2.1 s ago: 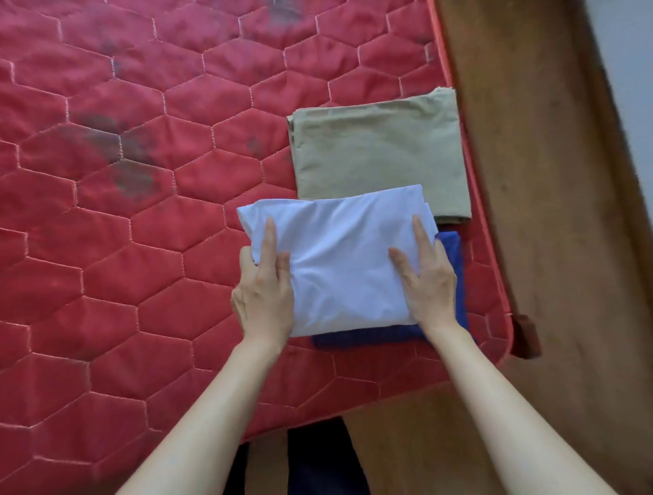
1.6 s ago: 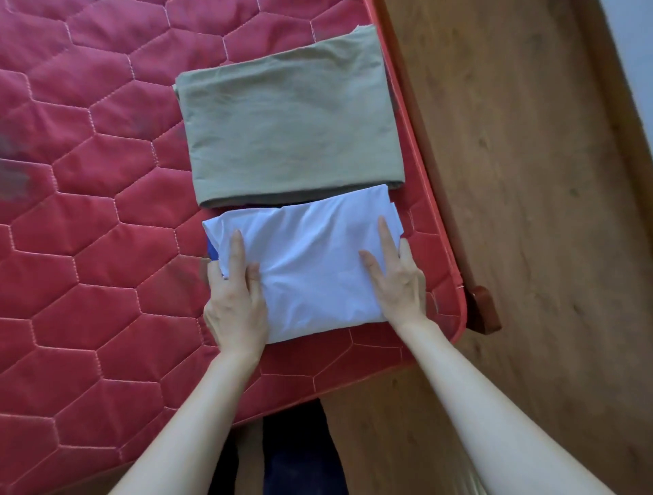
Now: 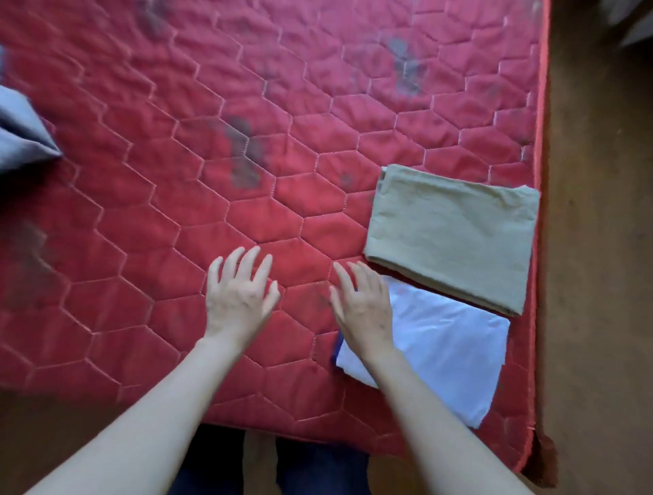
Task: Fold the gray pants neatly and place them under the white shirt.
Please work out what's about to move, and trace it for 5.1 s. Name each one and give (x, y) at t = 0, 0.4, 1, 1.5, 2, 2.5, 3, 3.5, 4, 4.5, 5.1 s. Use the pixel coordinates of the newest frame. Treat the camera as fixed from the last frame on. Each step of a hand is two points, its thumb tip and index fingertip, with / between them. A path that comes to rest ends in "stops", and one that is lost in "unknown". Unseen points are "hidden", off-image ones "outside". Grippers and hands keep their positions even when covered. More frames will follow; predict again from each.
gray pants: (20, 131) (20, 131) (20, 131) outside outside hidden (217, 225) (257, 253) (258, 246) outside hidden
left hand: (269, 279)/(262, 260) (89, 275)/(81, 255) outside outside outside unknown
right hand: (337, 284)/(341, 265) (147, 253)/(162, 233) outside outside outside unknown

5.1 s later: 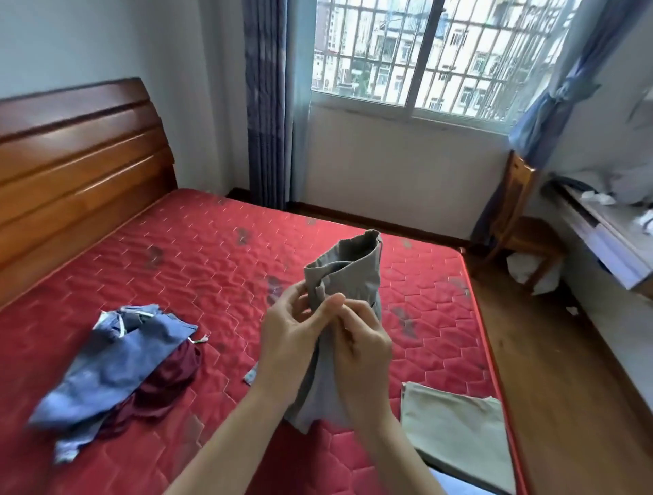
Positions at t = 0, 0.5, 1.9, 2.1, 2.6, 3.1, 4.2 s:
gray pants: (337, 306) (294, 394) (303, 353) (303, 332) (316, 342) (334, 295) (331, 301)
left hand: (338, 292)/(334, 284) (274, 366)/(283, 353) (280, 318)/(263, 296) (280, 290)/(266, 270) (299, 291)/(294, 273) (288, 222)/(289, 221) (324, 169)/(322, 172)
right hand: (330, 311)/(319, 301) (355, 357)/(346, 347) (339, 312)/(347, 319) (345, 286)/(354, 292) (363, 283)/(368, 286) (387, 211)/(387, 221) (397, 261)/(422, 255)

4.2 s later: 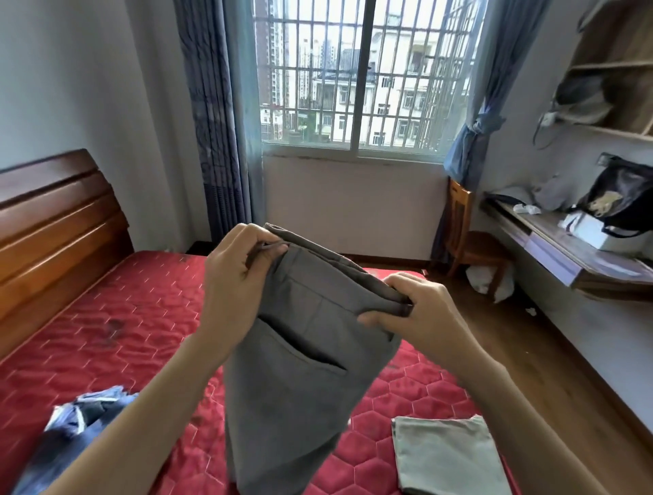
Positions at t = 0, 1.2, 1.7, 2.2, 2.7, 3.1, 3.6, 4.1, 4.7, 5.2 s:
gray pants: (301, 373) (371, 240) (293, 399) (297, 422) (297, 434) (296, 433) (300, 447) stops
left hand: (280, 245)/(278, 248) (273, 162)/(276, 168) (261, 347)/(261, 348) (266, 368)/(255, 357) (264, 416)/(259, 417) (258, 415)/(258, 421) (282, 410)/(277, 397) (301, 384)/(299, 372) (313, 378)/(311, 364) (313, 378)/(312, 364)
right hand: (356, 318)/(378, 305) (369, 172)/(375, 174) (300, 344)/(302, 343) (290, 358)/(298, 345) (308, 393)/(314, 381) (312, 385)/(314, 386) (339, 410)/(331, 397) (338, 407)/(333, 406) (345, 407)/(341, 405) (326, 390)/(324, 384)

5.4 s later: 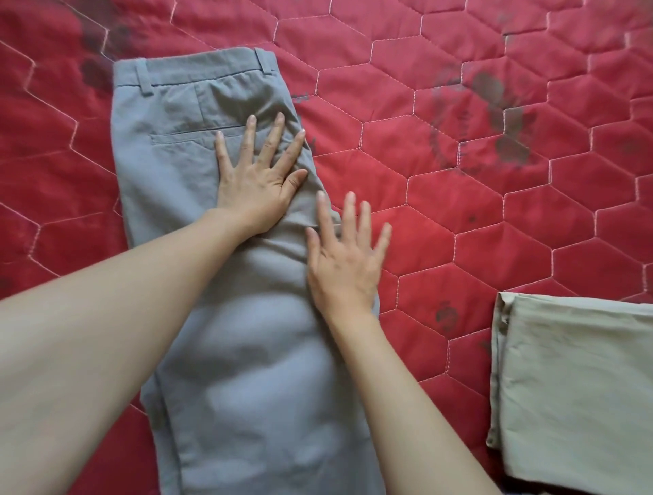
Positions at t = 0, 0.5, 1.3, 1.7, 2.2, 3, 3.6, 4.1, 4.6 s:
gray pants: (260, 337) (260, 337) (279, 419) (268, 411) (266, 425) (277, 436) (272, 400) (250, 278) (263, 232)
left hand: (301, 168)/(300, 128) (255, 254)/(237, 210) outside outside outside outside (144, 276)/(120, 263) (116, 85)/(119, 86) (190, 158)/(167, 121)
right hand: (316, 233)/(329, 202) (361, 359)/(380, 316) outside outside outside outside/(379, 468) (287, 220)/(293, 185) (273, 71)/(269, 23) (268, 134)/(284, 101)

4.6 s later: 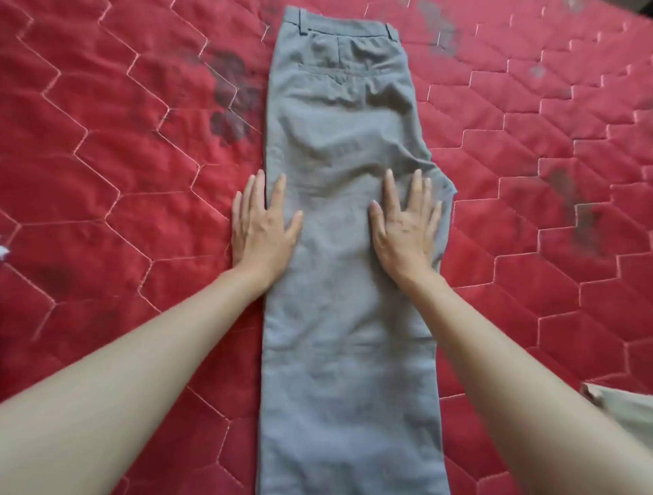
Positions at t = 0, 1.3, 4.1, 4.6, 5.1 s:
gray pants: (349, 291) (358, 464) hidden (351, 307) (347, 393)
left hand: (298, 214)/(281, 177) outside unknown
right hand: (374, 203)/(389, 174) outside unknown

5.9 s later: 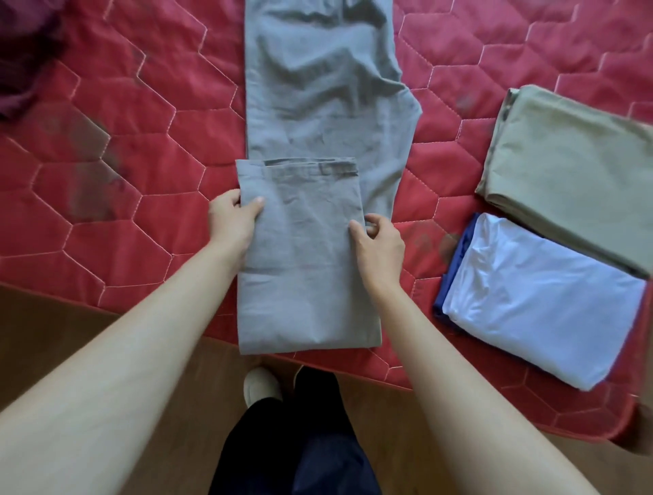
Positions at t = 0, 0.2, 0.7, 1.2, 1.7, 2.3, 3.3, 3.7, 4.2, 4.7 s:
gray pants: (314, 184) (318, 164) (318, 172) (316, 169) (319, 167) (319, 167) (323, 182) (319, 158) (309, 193) (312, 152)
left hand: (265, 201)/(265, 203) (270, 168)/(271, 157) (268, 197)/(253, 178) (253, 163)/(252, 164) (299, 208)/(298, 177) (293, 293)/(286, 259) (256, 319)/(274, 307) (235, 311)/(241, 295) (114, 396)/(125, 343) outside
right hand: (354, 221)/(359, 218) (370, 194)/(373, 193) (368, 205)/(375, 198) (370, 172)/(371, 180) (307, 194)/(308, 165) (315, 280)/(320, 248) (364, 314)/(348, 300) (377, 301)/(379, 298) (473, 394)/(476, 365) outside

